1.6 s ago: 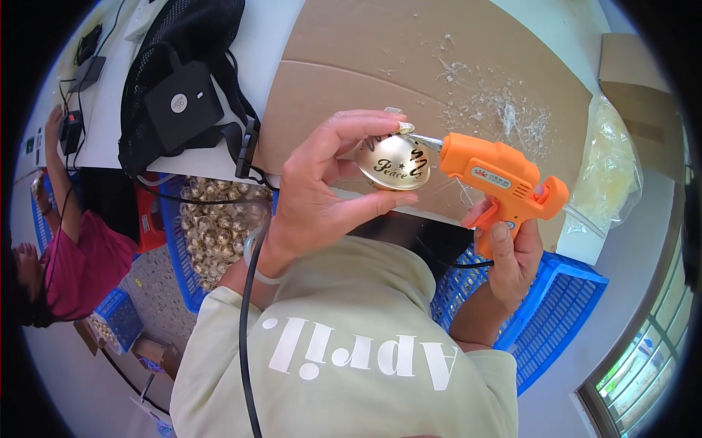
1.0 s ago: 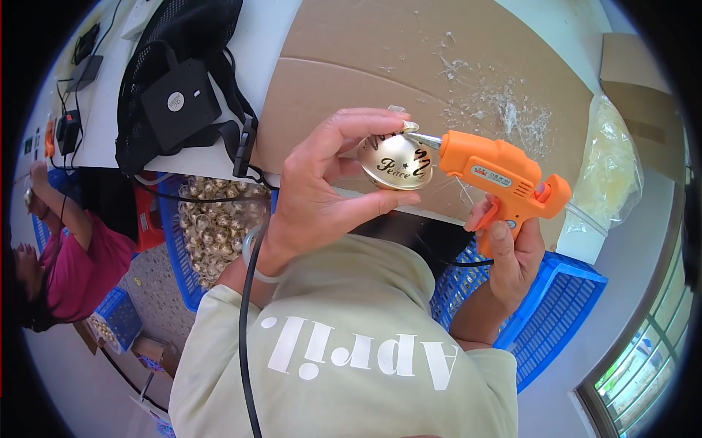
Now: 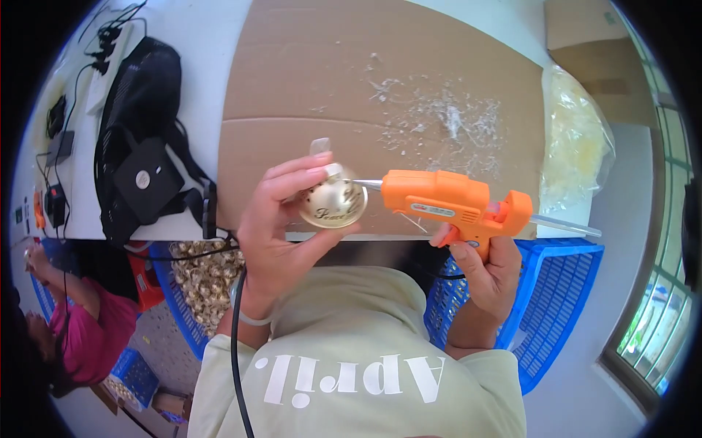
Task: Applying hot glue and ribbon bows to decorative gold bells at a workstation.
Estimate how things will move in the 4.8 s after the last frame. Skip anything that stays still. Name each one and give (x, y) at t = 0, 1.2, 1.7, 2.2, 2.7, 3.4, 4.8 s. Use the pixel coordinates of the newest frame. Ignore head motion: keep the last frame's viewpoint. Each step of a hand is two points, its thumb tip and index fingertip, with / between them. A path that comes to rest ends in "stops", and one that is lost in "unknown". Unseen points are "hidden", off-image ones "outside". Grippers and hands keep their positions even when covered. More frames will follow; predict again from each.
gold bell: (332, 200) hidden hidden (336, 185) (336, 187) (336, 187) (349, 211)
orange hot glue gun: (452, 204) (524, 161) stops
sheer white ribbon bow: hidden hidden hidden (596, 179) (602, 156) (606, 159) (366, 212)
right hand: (463, 239)/(470, 196) (586, 153)/(585, 153) (576, 172)/(579, 153) (594, 169)/(595, 165) (601, 158)/(602, 156) (612, 158)/(612, 152) (389, 212)/(394, 201)

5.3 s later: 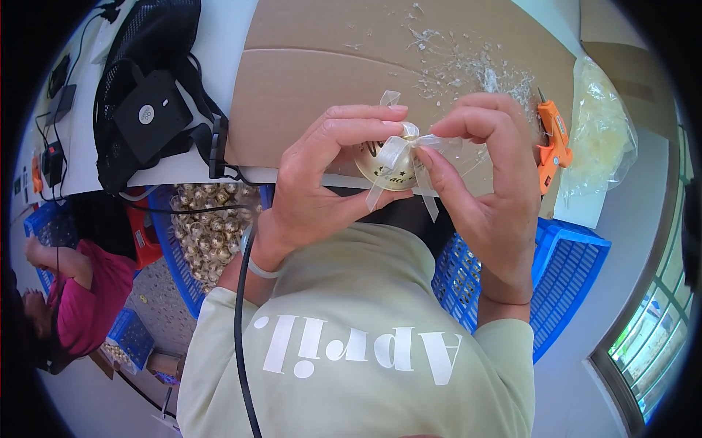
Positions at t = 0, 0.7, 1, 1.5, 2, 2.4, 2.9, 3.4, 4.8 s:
gold bell: (386, 160) (384, 159) (384, 159) (385, 157) (383, 160) (384, 159) (385, 158) (385, 159) (392, 217)
sheer white ribbon bow: (409, 148) (405, 141) (403, 141) (401, 136) (402, 142) (402, 140) (401, 139) (402, 143) (394, 206)
right hand: (437, 151)/(444, 136) (431, 175)/(417, 148) (427, 170)/(408, 151) (438, 171)/(417, 150) (431, 164)/(408, 143) (437, 177)/(410, 149) (438, 171)/(425, 136) (445, 171)/(412, 142) (619, 268)/(629, 271)

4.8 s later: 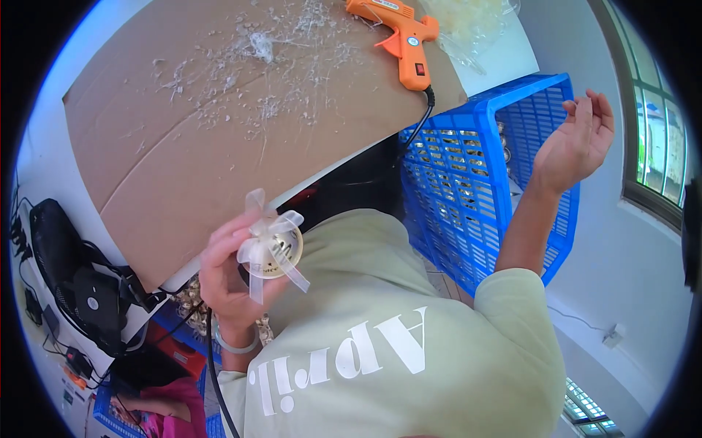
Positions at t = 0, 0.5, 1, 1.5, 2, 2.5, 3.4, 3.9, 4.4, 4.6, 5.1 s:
gold bell: (272, 247) (229, 300) hidden hidden hidden hidden hidden hidden hidden hidden hidden
sheer white ribbon bow: (267, 238) (225, 289) hidden hidden hidden hidden hidden hidden hidden hidden hidden
gold bell: hidden hidden hidden hidden hidden (196, 213) (167, 240) (164, 255) (175, 263) (190, 255) (200, 252)
left hand: (292, 265)/(246, 228) (243, 296)/(219, 300) (231, 305)/(222, 307) (287, 274)/(277, 272) (270, 233)/(255, 229) (232, 243)/(151, 193) (157, 265)/(143, 193) (152, 269)/(150, 199) (174, 276)/(168, 207) (214, 266)/(177, 204) (239, 252)/(194, 224)
right hand: (586, 99)/(599, 94) (391, 88)/(384, 85) (446, 75)/(434, 71) (490, 108)/(477, 102) (553, 112)/(557, 107) (223, 219)/(159, 181) (191, 218)/(181, 195) (240, 242)/(217, 224) (226, 223)/(211, 212) (237, 203)/(222, 198) (255, 225)/(231, 213)

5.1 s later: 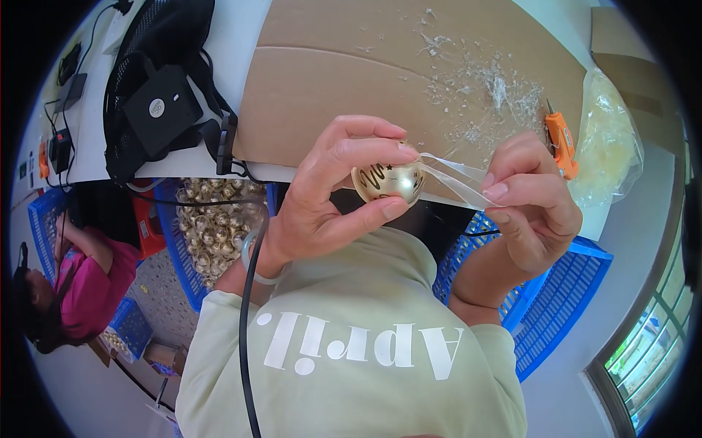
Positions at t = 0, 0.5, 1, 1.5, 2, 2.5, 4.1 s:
orange hot glue gun: (562, 145) (562, 145) (562, 145) (562, 145) (567, 154) (545, 166) (494, 163)
gold bell: (388, 177) (397, 190) (404, 212) (413, 196) (400, 162) (391, 149) (382, 152)
left hand: (398, 204)/(406, 154) (402, 215)/(409, 161) (399, 240)/(414, 185) (411, 231)/(424, 166) (404, 184)/(400, 126) (397, 164)/(394, 113) (392, 169)/(384, 114)
right hand: (474, 208)/(493, 193) (500, 171)/(532, 146) (467, 108)/(474, 79) (473, 131)/(485, 113) (559, 171)/(572, 176) (524, 208)/(540, 170) (486, 206)/(496, 163)

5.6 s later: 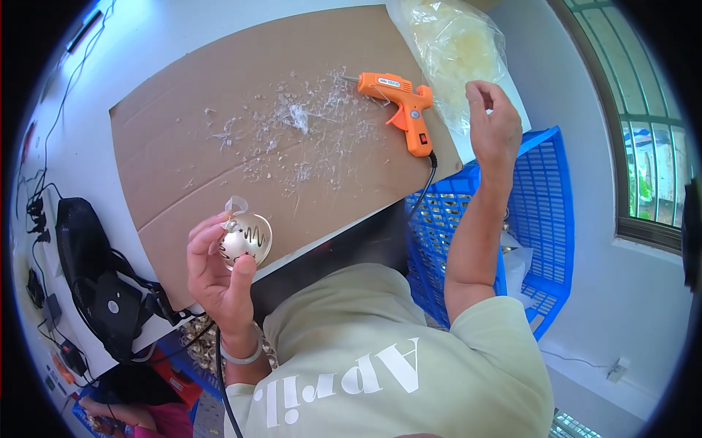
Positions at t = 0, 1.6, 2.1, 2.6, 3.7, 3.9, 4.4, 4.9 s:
gold bell: hidden hidden (246, 237) hidden (244, 238) (238, 245) (246, 253) (247, 250)
sheer white ribbon bow: hidden (509, 54) (465, 76) (467, 86) (313, 180) (260, 220) (251, 228) (249, 228)
right hand: (467, 87)/(471, 87) (515, 56)/(510, 45) (473, 67)/(473, 65) (465, 78)/(468, 75) (322, 184)/(316, 171) (272, 227)/(270, 214) (262, 235)/(260, 218) (292, 237)/(270, 232)

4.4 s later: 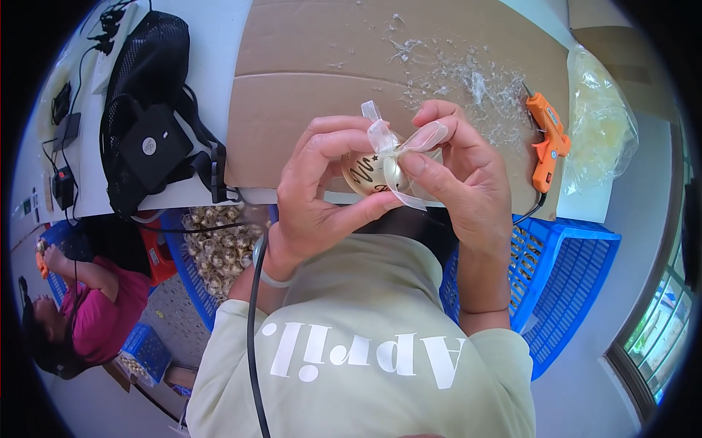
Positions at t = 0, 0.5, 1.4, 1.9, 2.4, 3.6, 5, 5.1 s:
gold bell: (373, 171) (374, 169) (371, 172) (372, 171) (373, 171) (386, 248) hidden hidden
sheer white ribbon bow: (397, 150) (392, 149) (393, 150) (392, 150) (392, 149) (390, 239) hidden hidden
gold bell: hidden hidden hidden hidden hidden hidden (591, 263) (571, 257)
right hand: (407, 165)/(412, 147) (431, 185)/(424, 168) (425, 187)/(398, 164) (437, 196)/(394, 170) (435, 189)/(403, 166) (619, 274)/(609, 275) (578, 266)/(600, 258) (553, 262)/(591, 241)

